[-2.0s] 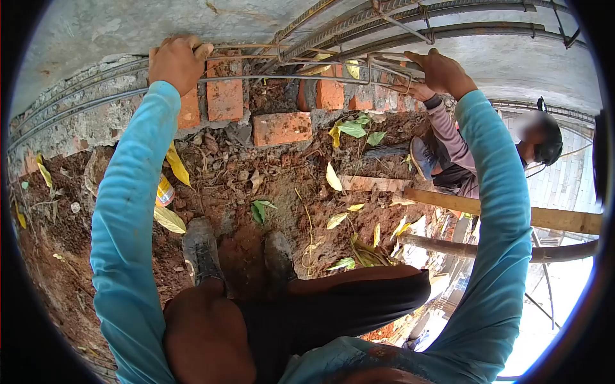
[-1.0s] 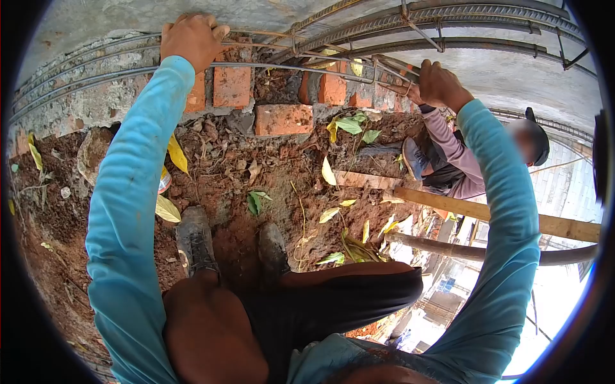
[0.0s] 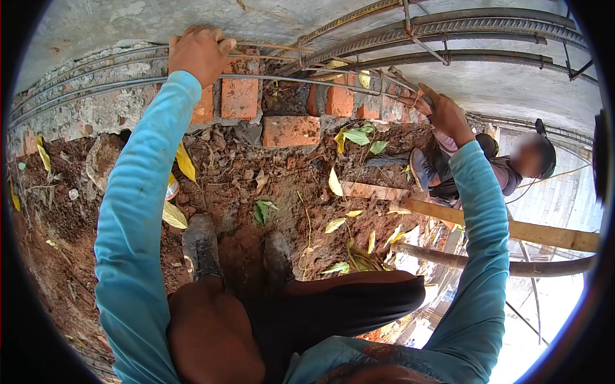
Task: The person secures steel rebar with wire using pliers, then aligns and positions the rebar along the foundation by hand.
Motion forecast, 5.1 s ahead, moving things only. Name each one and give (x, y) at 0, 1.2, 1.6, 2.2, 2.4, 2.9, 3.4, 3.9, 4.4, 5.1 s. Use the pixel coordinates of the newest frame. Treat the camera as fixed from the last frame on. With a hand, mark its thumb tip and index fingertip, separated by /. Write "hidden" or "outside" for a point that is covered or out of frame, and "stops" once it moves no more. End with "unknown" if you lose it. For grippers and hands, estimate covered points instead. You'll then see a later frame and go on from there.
steel pliers with orange-banded handles: (415, 89) (411, 89) (415, 85) (414, 83) (414, 82) (385, 103) (396, 110) (411, 88) (407, 94) (412, 97)
right hand: (431, 106)/(423, 83) (423, 102)/(413, 79) (433, 94)/(418, 73) (438, 94)/(417, 72) (438, 90)/(416, 70) (374, 119)/(370, 120) (391, 126)/(398, 114) (430, 100)/(416, 79) (413, 108)/(421, 108) (417, 111)/(418, 96)

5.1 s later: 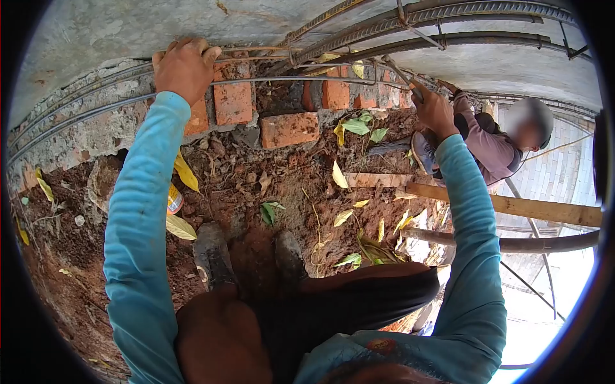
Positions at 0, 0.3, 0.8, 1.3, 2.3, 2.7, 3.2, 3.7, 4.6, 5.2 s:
steel pliers with orange-banded handles: (408, 84) (411, 75) (410, 73) (411, 71) (377, 152) (334, 189) (332, 181) (333, 180) (337, 183) (332, 177)
long cage of thin smooth rebar with stirrups: (375, 71) (372, 71) (371, 71) (368, 71) (409, 76) (387, 78) (373, 73) (378, 74) (389, 78) (382, 79)
left hand: (213, 52)/(201, 55) (213, 49)/(201, 51) (213, 49)/(200, 51) (214, 49)/(201, 51) (345, 120)/(354, 107) (370, 83)/(381, 57) (361, 72)/(363, 51) (378, 65)/(365, 59) (394, 63)/(387, 63) (398, 58)/(392, 58)
right hand: (415, 97)/(414, 82) (426, 84)/(413, 66) (427, 80)/(411, 62) (425, 77)/(428, 68) (377, 166)/(379, 159) (334, 202)/(331, 192) (331, 193)/(330, 183) (331, 191)/(329, 182) (336, 193)/(332, 186) (332, 188)/(329, 179)

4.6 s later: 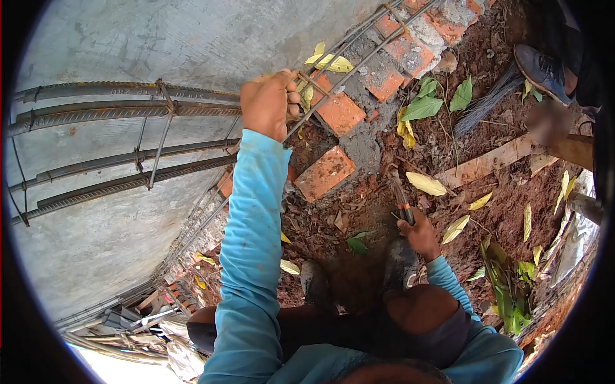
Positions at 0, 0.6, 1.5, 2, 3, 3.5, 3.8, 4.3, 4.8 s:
steel pliers with orange-banded handles: (405, 205) (395, 201) (329, 142) (339, 155) (314, 66) (342, 79) (330, 74) (347, 70) (354, 120)
long cage of thin smooth rebar with stirrups: (312, 83) (317, 84) (331, 81) (304, 87) (267, 96) (313, 71) (314, 70) (313, 75) (301, 82)
left hand: (285, 71)/(293, 71) (292, 52)/(297, 53) (218, 195)/(234, 194) (217, 187)/(205, 185) (238, 186)/(224, 178) (237, 181)/(233, 190) (231, 175)/(230, 182) (286, 115)/(298, 101) (274, 112)/(293, 89)
right hand: (399, 222)/(402, 210) (392, 217)/(394, 203) (333, 159)/(328, 148) (340, 180)/(342, 155) (336, 81)/(308, 57) (351, 111)/(344, 93) (322, 91)/(319, 73) (336, 91)/(330, 63) (357, 135)/(350, 124)

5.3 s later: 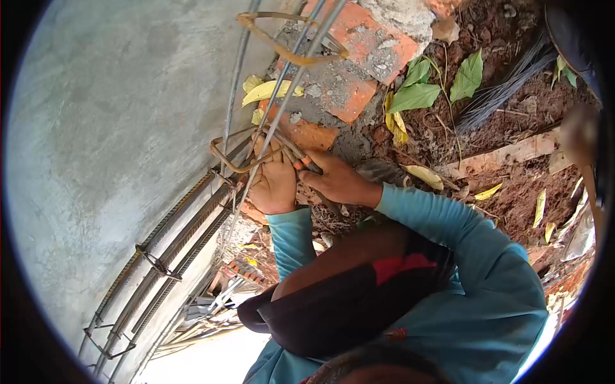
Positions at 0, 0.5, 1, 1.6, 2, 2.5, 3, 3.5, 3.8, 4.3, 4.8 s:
steel pliers with orange-banded handles: (302, 161) (301, 156) (299, 153) (294, 153) (309, 158) (301, 154) (289, 158) (292, 160) (295, 157) (292, 164) (314, 163)
long cage of thin smooth rebar with stirrups: (245, 149) (233, 151) (237, 145) (254, 150) (258, 149) (240, 149) (224, 156) (223, 158) (221, 160) (221, 157) (233, 150)
left hand: (250, 159)/(253, 137) (253, 158)/(256, 134) (254, 158)/(255, 136) (242, 161)/(257, 136) (242, 162)/(253, 137) (256, 156)/(260, 135) (251, 158)/(255, 136) (252, 159)/(255, 141) (250, 161)/(255, 140) (252, 162)/(255, 142) (272, 177)/(284, 158)
right hand: (303, 176)/(299, 158) (308, 171)/(302, 149) (306, 171)/(297, 144) (295, 169)/(291, 134) (305, 180)/(303, 169) (311, 171)/(303, 166) (308, 179)/(297, 167) (307, 179)/(290, 162) (307, 178)/(295, 158) (298, 181)/(290, 158) (323, 180)/(323, 186)

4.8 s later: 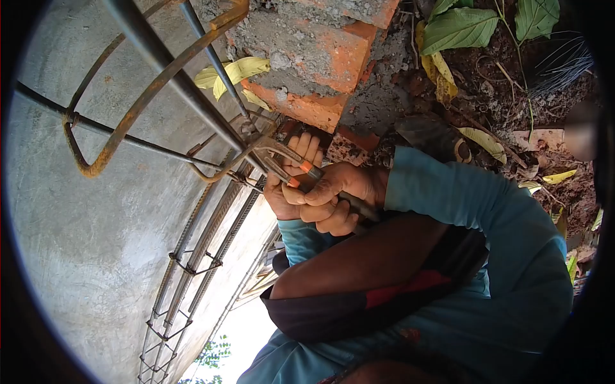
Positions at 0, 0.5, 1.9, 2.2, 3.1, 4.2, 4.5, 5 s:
steel pliers with orange-banded handles: (299, 173) (309, 159) (299, 148) (311, 156) (286, 161) (314, 154) (321, 148) (311, 154)
long cage of thin smooth rebar with stirrups: (227, 152) (228, 150) (228, 162) (228, 160) (232, 154) (241, 141) (236, 129) (217, 146)
left hand: (278, 170)/(292, 141) (264, 167)/(258, 149) (245, 171)/(251, 155) (246, 171)/(252, 153) (245, 179)/(251, 161) (247, 179)/(255, 160) (239, 175)/(243, 174) (240, 173)/(234, 146)
right hand: (309, 199)/(315, 201) (305, 175)/(292, 159) (297, 166)/(294, 162) (308, 174)/(316, 181) (283, 183)/(279, 156) (316, 174)/(309, 136) (328, 187)/(322, 142) (329, 183)/(338, 160)

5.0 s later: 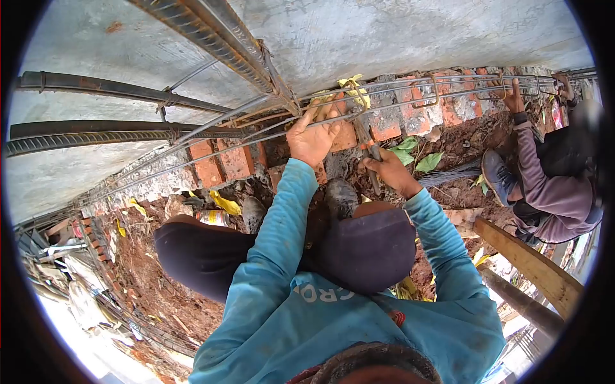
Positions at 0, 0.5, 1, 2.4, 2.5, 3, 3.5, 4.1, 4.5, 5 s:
steel pliers with orange-banded handles: (366, 144) (366, 140) (353, 141) (351, 161) (347, 172) (316, 167) (337, 148) (322, 173) (357, 133) (356, 132)
long cage of thin smooth rebar with stirrups: (357, 99) (358, 100) (356, 100) (335, 103) (334, 105) (337, 106) (360, 103) (369, 99) (373, 99) (379, 98)
left hand: (304, 113)/(319, 101) (310, 111)/(322, 100) (310, 112)/(325, 104) (278, 126)/(286, 129) (262, 131)/(266, 133) (249, 136)/(256, 134) stops
right hand: (366, 160)/(363, 157) (362, 156)/(360, 152) (351, 156)/(346, 149) (347, 181)/(346, 166) (347, 189)/(344, 175) (326, 185)/(320, 168) (339, 162)/(344, 154) (337, 180)/(336, 174) (351, 155)/(352, 141) (340, 167)/(337, 151)

